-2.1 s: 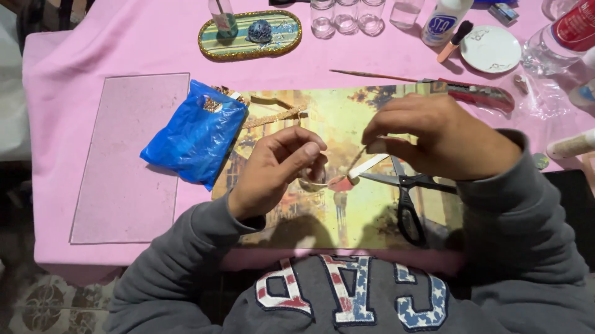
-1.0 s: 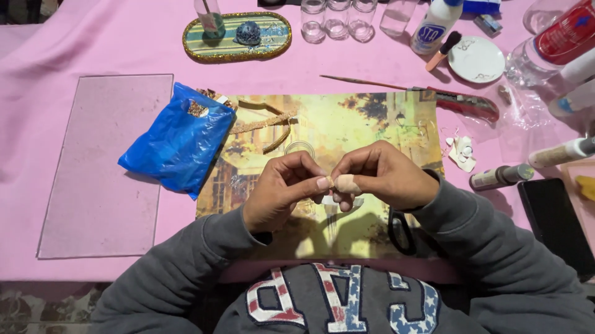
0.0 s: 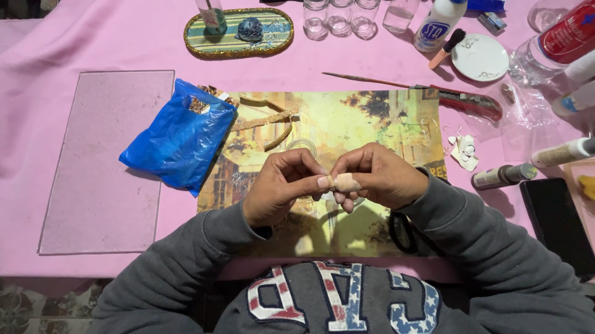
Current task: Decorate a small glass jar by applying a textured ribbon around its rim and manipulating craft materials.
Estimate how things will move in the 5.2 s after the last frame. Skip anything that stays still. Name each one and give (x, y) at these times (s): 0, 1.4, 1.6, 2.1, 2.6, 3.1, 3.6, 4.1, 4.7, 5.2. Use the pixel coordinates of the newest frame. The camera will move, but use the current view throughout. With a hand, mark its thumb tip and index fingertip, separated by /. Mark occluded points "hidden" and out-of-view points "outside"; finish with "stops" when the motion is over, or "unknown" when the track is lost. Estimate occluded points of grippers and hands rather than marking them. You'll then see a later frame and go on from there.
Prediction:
left hand: (328, 181)/(324, 175) (327, 184)/(324, 177) (327, 183)/(322, 177) (324, 176)/(321, 170) (323, 175)/(320, 168) (324, 174)/(319, 167) stops
right hand: (334, 184)/(333, 189) (332, 188)/(334, 192) (331, 188)/(334, 192) (331, 182)/(330, 185) (330, 181)/(327, 183) (330, 178)/(330, 180) stops

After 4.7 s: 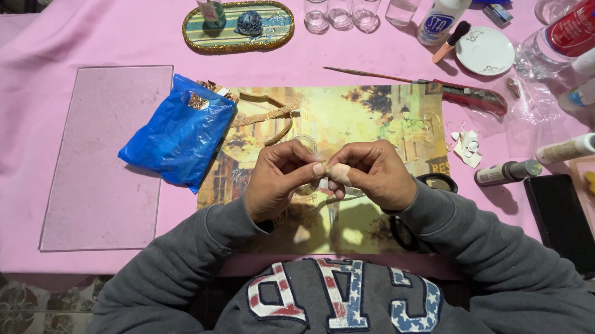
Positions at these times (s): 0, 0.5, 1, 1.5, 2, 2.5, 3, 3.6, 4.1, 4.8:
curled white paper strip: hidden hidden hidden (349, 232) (370, 113) (380, 94) stops
left hand: (324, 167)/(319, 162) (325, 166)/(321, 160) (331, 170)/(329, 155) (333, 179)/(330, 167) (330, 177)/(331, 168) (334, 183)/(332, 172) (330, 185)/(331, 173) (325, 175)/(329, 161) (329, 182)/(332, 167) (331, 181)/(335, 172)
right hand: (330, 172)/(328, 175) (330, 172)/(331, 175) (334, 172)/(333, 176) (335, 177)/(334, 177) (337, 180)/(333, 181) (335, 182)/(332, 181) (336, 180)/(333, 176) (341, 171)/(335, 167) (332, 178)/(331, 175) (330, 185)/(333, 183)

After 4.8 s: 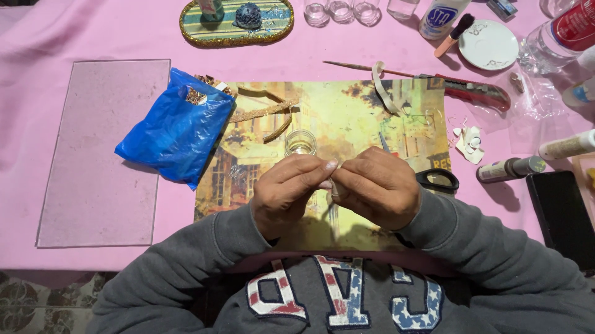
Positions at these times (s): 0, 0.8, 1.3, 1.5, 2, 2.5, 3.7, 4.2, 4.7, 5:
gold glitter ribbon strip: (332, 178) (334, 179) (333, 176) (331, 174) (327, 172) (325, 173) (325, 183) (265, 177) (235, 188) (232, 190)
white ribbon backing strip: hidden hidden hidden hidden hidden hidden hidden (310, 180) (299, 174) (305, 169)
left hand: (332, 178)/(335, 170) (333, 181)/(335, 166) (330, 179)/(332, 169) (328, 178)/(330, 167) (326, 173)/(327, 162) (318, 168)/(319, 156) (328, 188)/(326, 170) (245, 178)/(252, 141) (178, 185)/(187, 147) (175, 182)/(176, 168)
right hand: (331, 183)/(333, 180) (330, 176)/(339, 181) (334, 174)/(335, 175) (334, 176)/(333, 173) (333, 167)/(329, 169) (330, 166)/(326, 174) (326, 181)/(325, 184) (332, 179)/(331, 184) (337, 171)/(337, 176) (344, 164)/(343, 168)

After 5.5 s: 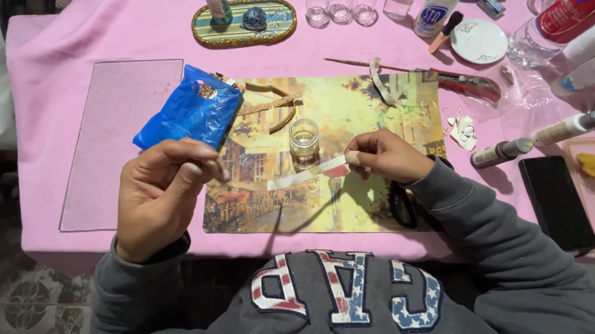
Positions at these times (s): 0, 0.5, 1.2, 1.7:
gold glitter ribbon strip: (242, 184) (232, 174) (254, 167) (288, 173)
white ribbon backing strip: (307, 173) (328, 150) (306, 157) (315, 172)
left hand: (201, 168)/(211, 156) (149, 170)/(161, 171) (196, 158)/(210, 127) (288, 152)/(293, 138)
right hand: (347, 157)/(348, 166) (366, 139)/(368, 145) (369, 136)/(365, 136) (366, 144)/(363, 136)

